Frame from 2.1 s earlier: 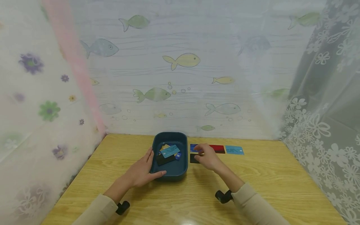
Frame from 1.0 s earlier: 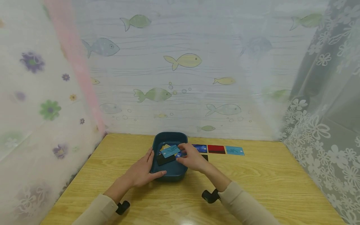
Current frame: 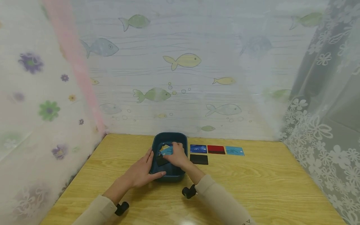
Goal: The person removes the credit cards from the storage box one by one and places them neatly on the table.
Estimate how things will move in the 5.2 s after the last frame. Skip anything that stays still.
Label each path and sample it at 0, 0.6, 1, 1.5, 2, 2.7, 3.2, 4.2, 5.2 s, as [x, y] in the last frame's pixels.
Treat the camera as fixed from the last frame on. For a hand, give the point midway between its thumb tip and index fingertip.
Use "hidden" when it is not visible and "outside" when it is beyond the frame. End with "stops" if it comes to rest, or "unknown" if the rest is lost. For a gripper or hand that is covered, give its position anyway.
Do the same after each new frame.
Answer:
light blue VIP card: [168, 151] [167, 150] [167, 151] [167, 151] [166, 152] [165, 150] [164, 157] [164, 159] [171, 153]

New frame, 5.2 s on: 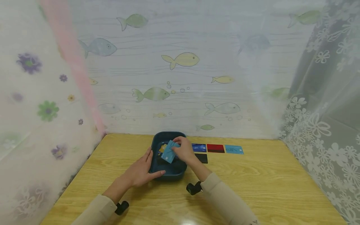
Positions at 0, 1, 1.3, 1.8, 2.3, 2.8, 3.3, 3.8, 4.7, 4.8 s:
light blue VIP card: [170, 152] [182, 150] [184, 149] [187, 150] [193, 148] [204, 149] [214, 151] [219, 156] stops
right hand: [170, 145] [185, 143] [187, 143] [190, 146] [195, 145] [207, 146] [216, 148] [220, 153] [219, 156] [219, 155]

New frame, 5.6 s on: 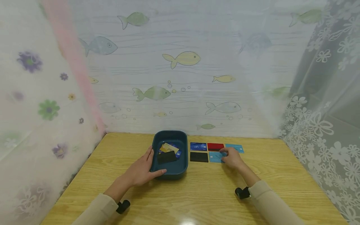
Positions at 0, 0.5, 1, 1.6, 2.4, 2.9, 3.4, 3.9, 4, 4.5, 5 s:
right hand: [219, 156] [219, 156] [217, 153] [199, 148] [179, 148] [168, 148] [166, 150] [166, 154] [167, 154] [167, 154] [168, 150]

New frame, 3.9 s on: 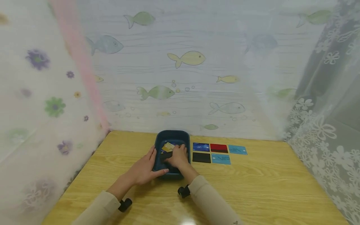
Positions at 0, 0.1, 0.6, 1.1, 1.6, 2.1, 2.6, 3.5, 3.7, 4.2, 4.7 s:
black card: [167, 156] [168, 155] [167, 155] [167, 154] [167, 153] [168, 150] [176, 149] [187, 147] [189, 148] [196, 148] [209, 152]
right hand: [169, 153] [169, 153] [169, 153] [170, 149] [170, 148] [170, 144] [179, 143] [190, 142] [192, 142] [199, 143] [213, 146]

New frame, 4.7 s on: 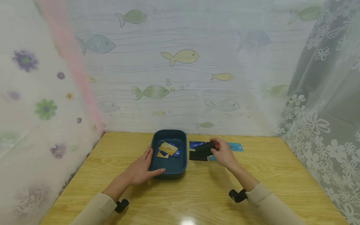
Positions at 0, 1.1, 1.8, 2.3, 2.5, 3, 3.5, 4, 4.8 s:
black card: [205, 149] [230, 154] [238, 156] [237, 156] stops
right hand: [209, 144] [235, 149] [244, 152] [241, 153] [240, 154] [239, 154] [239, 154] [239, 154] [236, 152]

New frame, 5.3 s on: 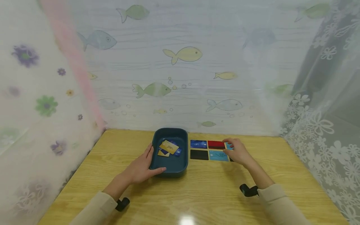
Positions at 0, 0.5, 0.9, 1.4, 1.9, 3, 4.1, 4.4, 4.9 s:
gold card: [169, 147] [169, 147] [169, 147] [169, 147] [168, 147] [167, 146] [166, 145] [165, 143] [166, 137]
right hand: [221, 146] [199, 145] [180, 146] [169, 141] [167, 145] [168, 149] [167, 143] [167, 141] [170, 135]

